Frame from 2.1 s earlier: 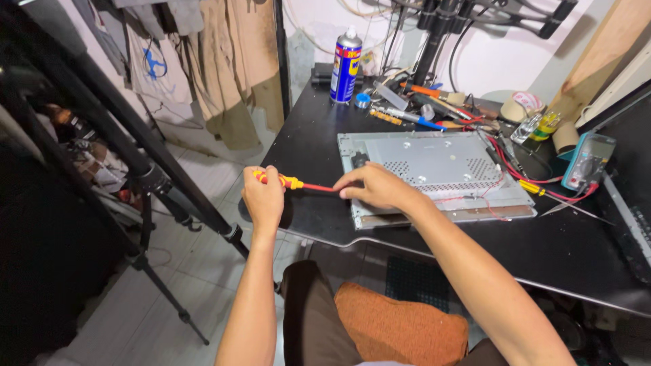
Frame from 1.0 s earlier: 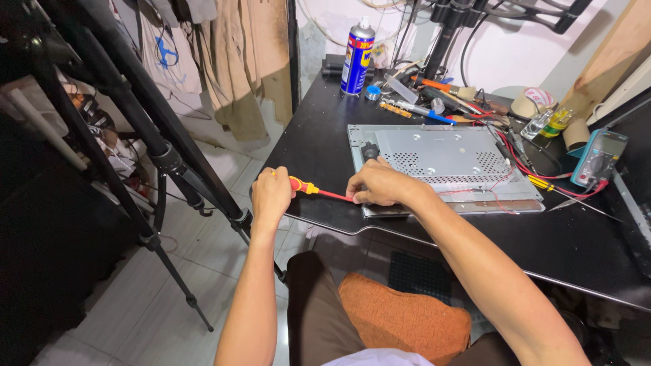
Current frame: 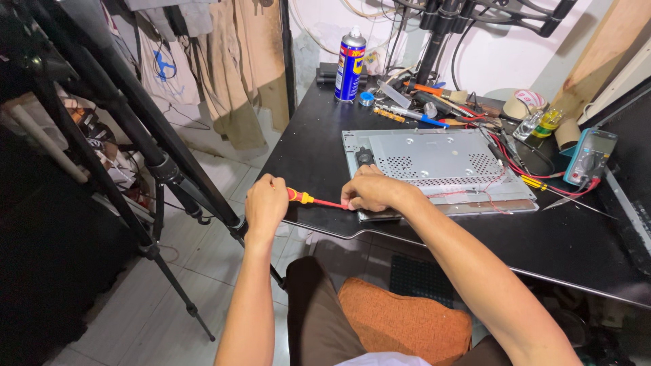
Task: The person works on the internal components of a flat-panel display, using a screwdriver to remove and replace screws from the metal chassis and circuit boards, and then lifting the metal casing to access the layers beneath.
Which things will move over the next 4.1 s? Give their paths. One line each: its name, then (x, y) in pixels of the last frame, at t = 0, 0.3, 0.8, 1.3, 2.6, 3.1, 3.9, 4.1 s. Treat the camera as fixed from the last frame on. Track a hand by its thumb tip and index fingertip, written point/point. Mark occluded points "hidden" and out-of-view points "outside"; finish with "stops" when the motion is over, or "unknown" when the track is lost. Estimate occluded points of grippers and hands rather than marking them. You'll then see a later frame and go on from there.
left hand: (277, 178)/(278, 188) (283, 184)/(284, 185) (297, 194)/(293, 193) (294, 196)/(286, 192) (291, 193)/(288, 185) (287, 182)/(286, 174) (292, 170)/(289, 159) (290, 172)/(281, 147)
right hand: (352, 210)/(346, 206) (353, 206)/(347, 205) (380, 159)/(375, 155) (379, 166)/(376, 160) (370, 175)/(370, 155) (377, 182)/(374, 156) (376, 185)/(370, 160) (376, 187)/(371, 161)

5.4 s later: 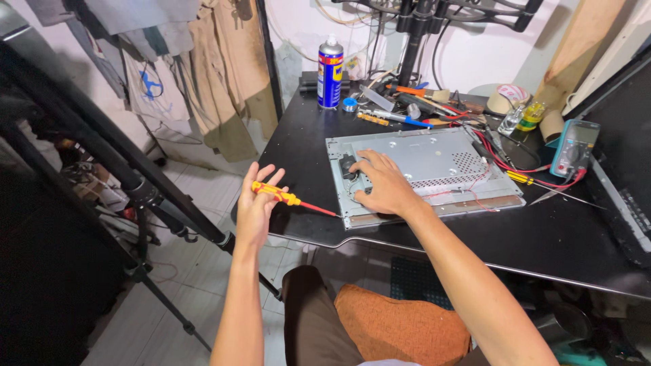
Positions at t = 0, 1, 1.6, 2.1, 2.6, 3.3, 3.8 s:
left hand: (272, 185)/(256, 161) (274, 185)/(254, 162) (277, 186)/(263, 168) (277, 185)/(264, 167) (279, 183)/(264, 162) (280, 184)/(256, 161) (284, 179)/(269, 166)

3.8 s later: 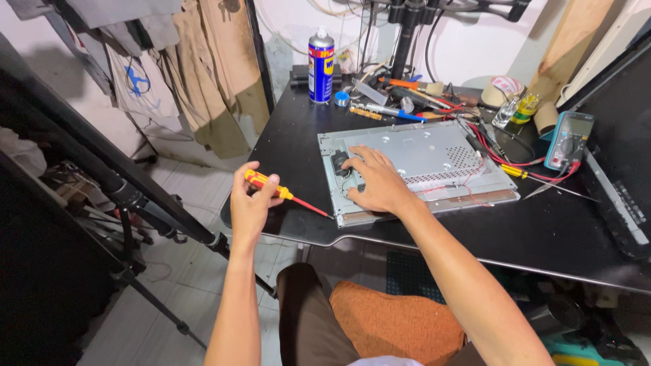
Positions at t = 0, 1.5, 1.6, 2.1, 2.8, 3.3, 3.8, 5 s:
red and yellow screwdriver: (284, 193) (269, 180) (269, 181) (279, 196) (280, 203) (281, 204) (281, 204) (277, 196)
left hand: (275, 179)/(260, 165) (251, 170)/(239, 167) (252, 171)/(239, 167) (266, 181)/(247, 175) (267, 185)/(250, 183) (254, 188)/(252, 181) (254, 182)/(260, 193) (255, 180)/(255, 166)
right hand: (353, 193)/(346, 169) (336, 215)/(337, 215) (341, 208)/(336, 206) (326, 207)/(326, 208) (328, 211)/(330, 215) (328, 211)/(331, 215) (329, 192)/(325, 194) (333, 196)/(327, 198)

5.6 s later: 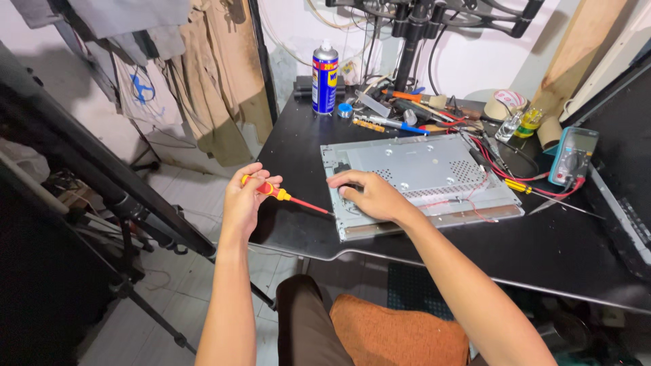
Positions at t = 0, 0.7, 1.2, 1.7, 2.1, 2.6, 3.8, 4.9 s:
red and yellow screwdriver: (283, 195) (318, 129) (323, 126) (320, 128) (321, 129) (323, 128) (433, 118) (515, 148)
left hand: (259, 175)/(260, 164) (298, 120)/(294, 115) (302, 121)/(301, 118) (300, 124)/(300, 122) (301, 123)/(301, 121) (303, 123)/(303, 120) (370, 135)/(362, 126) (328, 130)/(325, 137)
right hand: (342, 191)/(332, 186) (377, 131)/(373, 129) (394, 119)/(395, 120) (400, 113)/(401, 122) (411, 125)/(413, 131) (401, 135)/(402, 135) (451, 134)/(447, 130) (496, 160)/(501, 167)

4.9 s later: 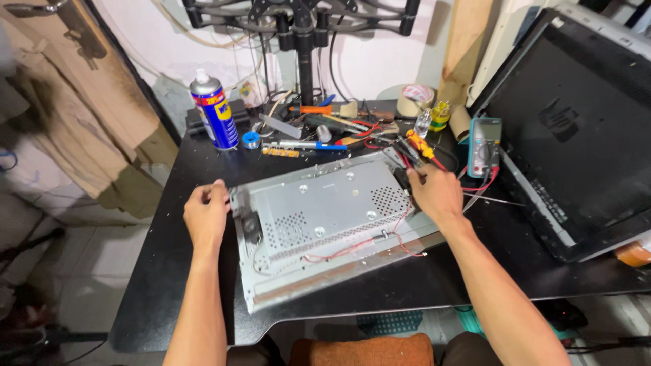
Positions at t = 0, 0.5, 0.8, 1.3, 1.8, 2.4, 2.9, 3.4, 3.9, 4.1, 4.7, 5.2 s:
perforated metal display casing: (334, 219) (314, 225) (313, 220) (320, 215) (323, 214) (321, 215) (320, 215) (320, 213) (322, 211) (323, 213) (329, 203) (330, 204)
flat LCD panel: (351, 269) (319, 283) stops
left hand: (219, 183)/(220, 189) (223, 191)/(223, 186) (220, 193)/(223, 187) (233, 203)/(236, 195) (243, 207)/(240, 193) (240, 207)/(238, 192) (225, 200)/(228, 186) (202, 195)/(208, 181) (210, 198)/(208, 181) (210, 198)/(210, 182) (216, 202)/(213, 182) (217, 202)/(206, 180)
right hand: (408, 173)/(417, 176) (403, 183)/(410, 190) (403, 183)/(405, 192) (378, 193)/(381, 179) (372, 192)/(381, 177) (375, 194)/(382, 177) (386, 183)/(385, 175) (407, 172)/(406, 162) (404, 174)/(401, 163) (403, 173)/(401, 161) (406, 171)/(405, 168) (406, 172)/(405, 169)

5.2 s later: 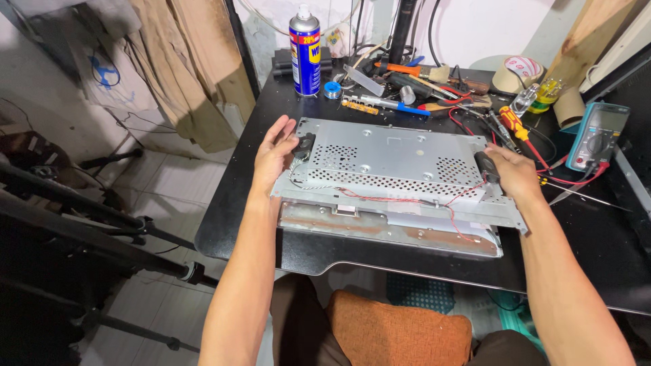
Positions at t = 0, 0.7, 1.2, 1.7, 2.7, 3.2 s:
left hand: (293, 140)/(286, 118) (294, 141)/(286, 126) (285, 139)/(286, 131) (299, 139)/(303, 127) stops
right hand: (489, 151)/(487, 148) (484, 155)/(482, 155) (483, 154)/(486, 151) (491, 151)/(487, 151) (347, 235)/(355, 209) (347, 233)/(356, 199)

